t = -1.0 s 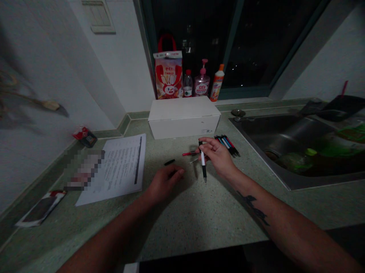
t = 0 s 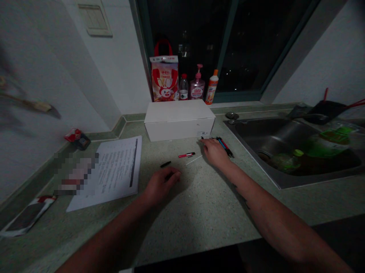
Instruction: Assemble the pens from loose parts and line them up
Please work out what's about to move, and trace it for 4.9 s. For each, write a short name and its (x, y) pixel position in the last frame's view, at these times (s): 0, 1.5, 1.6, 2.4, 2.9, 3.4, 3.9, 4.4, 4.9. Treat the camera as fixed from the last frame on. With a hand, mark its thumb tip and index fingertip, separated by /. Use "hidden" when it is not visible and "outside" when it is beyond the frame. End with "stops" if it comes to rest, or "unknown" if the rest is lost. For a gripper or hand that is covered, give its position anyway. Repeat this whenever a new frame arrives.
red pen barrel: (186, 155) (187, 152) (191, 147) (197, 150) (197, 150) (187, 168) (193, 158) (193, 159) (203, 141)
left hand: (179, 173)/(179, 180) (179, 173)/(180, 179) (179, 173)/(180, 179) (172, 166)/(174, 169) (168, 165)/(171, 165) (168, 165)/(170, 164) (172, 169)/(174, 167) (174, 172)/(176, 169) (160, 161)/(162, 159)
right hand: (205, 147)/(200, 141) (195, 153)/(189, 148) (198, 152)/(191, 145) (199, 153)/(201, 153) (198, 152)/(201, 152) (187, 171)/(188, 170) (197, 159)/(196, 159) (196, 160)/(196, 160) (201, 143)/(197, 145)

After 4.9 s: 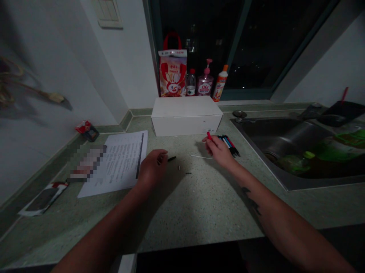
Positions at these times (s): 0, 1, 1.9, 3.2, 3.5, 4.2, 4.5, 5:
red pen barrel: (210, 137) (209, 141) (197, 150) (190, 161) (189, 162) (199, 150) (189, 162) (191, 167)
left hand: (166, 156)/(168, 153) (175, 139)/(177, 137) (178, 153)/(178, 148) (181, 162)/(185, 161) (182, 163)/(186, 161) (180, 161)/(183, 156) (188, 166)/(190, 160) (189, 168)/(192, 166)
right hand: (207, 140)/(202, 142) (207, 136)/(201, 140) (194, 149)/(187, 150) (190, 162)/(182, 163) (190, 163)/(182, 163) (195, 150)/(189, 150) (188, 165)/(183, 165) (189, 167)/(182, 163)

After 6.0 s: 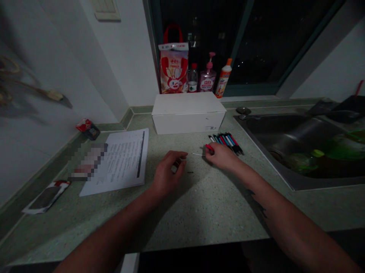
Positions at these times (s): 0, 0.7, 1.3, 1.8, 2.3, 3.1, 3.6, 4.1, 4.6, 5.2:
red pen barrel: (210, 149) (208, 153) (198, 154) (196, 156) (192, 161) (191, 161) (192, 161) (199, 150) (202, 147) (197, 153)
thin white ink refill: (198, 155) (197, 153) (182, 155) (180, 155) (182, 159) (181, 157) (183, 160) (196, 141) (209, 136) (200, 144)
left hand: (182, 162)/(187, 156) (182, 161)/(186, 156) (178, 153)/(181, 156) (176, 152)/(181, 154) (185, 159)/(191, 164) (183, 159)/(186, 159) (185, 160)/(184, 163) (187, 164)/(186, 155) (180, 166)/(183, 161) (170, 160)/(176, 156)
right hand: (207, 153)/(208, 155) (205, 156)/(207, 158) (194, 159)/(197, 162) (194, 160)/(196, 165) (190, 165)/(191, 170) (189, 164)/(189, 170) (189, 164)/(187, 167) (195, 152)/(189, 154) (198, 147)/(193, 146) (193, 154)/(189, 153)

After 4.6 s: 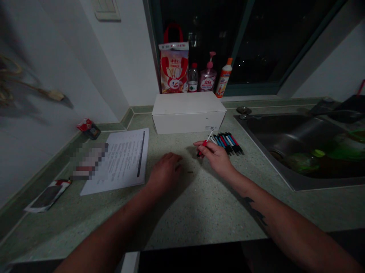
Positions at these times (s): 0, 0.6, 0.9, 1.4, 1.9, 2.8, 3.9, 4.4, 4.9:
red pen barrel: (202, 147) (197, 152) (195, 154) (196, 154) (196, 153) (193, 159) stops
black pen grip section: hidden (174, 157) (176, 151) (176, 151) (177, 151) (183, 159) stops
thin white ink refill: (209, 136) (200, 143) (189, 150) (189, 152) (189, 152) hidden hidden hidden hidden
left hand: (180, 166)/(184, 161) (171, 160)/(176, 155) (176, 154)/(181, 150) (175, 154)/(181, 149) (175, 154)/(181, 150) (183, 162)/(189, 159) (183, 160)/(184, 159) stops
right hand: (198, 146)/(193, 146) (193, 154)/(189, 153) (191, 158)/(190, 158) (193, 157)/(192, 155) (194, 157)/(193, 155) (191, 162)/(191, 158) stops

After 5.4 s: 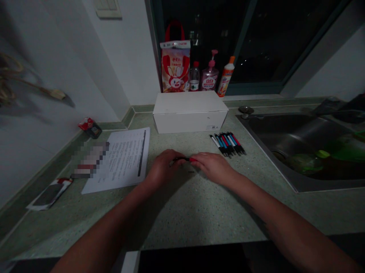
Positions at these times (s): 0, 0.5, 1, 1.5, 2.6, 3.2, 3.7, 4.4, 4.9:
red pen barrel: (194, 160) (207, 148) (205, 146) (204, 146) (193, 160) (193, 162) (192, 161) stops
black pen grip section: (183, 159) (209, 133) (213, 131) (210, 131) (184, 160) stops
left hand: (183, 160)/(185, 161) (179, 156)/(178, 145) (182, 168)/(190, 168) (183, 168)/(189, 167) (183, 161)/(185, 160) (184, 163)/(186, 162) (184, 159)/(187, 170) (184, 160)/(184, 158) (183, 157)/(183, 162)
right hand: (192, 163)/(190, 163) (205, 142)/(200, 143) (206, 139)/(204, 140) (204, 141)/(201, 140) (193, 162)/(188, 162) (193, 163)/(188, 164) (192, 163)/(188, 162) (193, 160)/(190, 159) (193, 160)/(190, 160)

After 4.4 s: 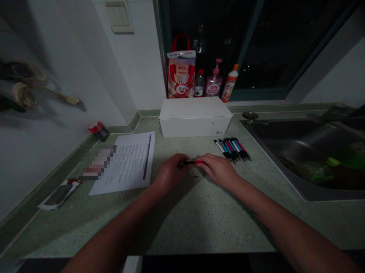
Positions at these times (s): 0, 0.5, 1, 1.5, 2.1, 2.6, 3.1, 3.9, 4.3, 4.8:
red pen barrel: (198, 162) (198, 163) (198, 162) (198, 161) (204, 162) (209, 160) (209, 160) (208, 160) (205, 164) (203, 165)
black pen grip section: (189, 162) (190, 164) (190, 164) (189, 161) (185, 157) (181, 156) (179, 159) hidden hidden hidden
left hand: (189, 165)/(189, 162) (188, 161)/(188, 167) (187, 160)/(185, 170) (185, 158)/(184, 163) (183, 156)/(182, 158) (180, 153)/(179, 155) (179, 160)/(182, 159) (192, 164)/(193, 157) (180, 153)/(184, 155) (187, 159)/(191, 160)
right hand: (198, 164)/(194, 164) (197, 165)/(195, 164) (197, 165)/(195, 164) (198, 164)/(194, 162) (202, 164)/(199, 163) (200, 160)/(198, 154) (203, 161)/(199, 158) (203, 164)/(201, 164) (199, 164)/(199, 169) (196, 166)/(199, 172)

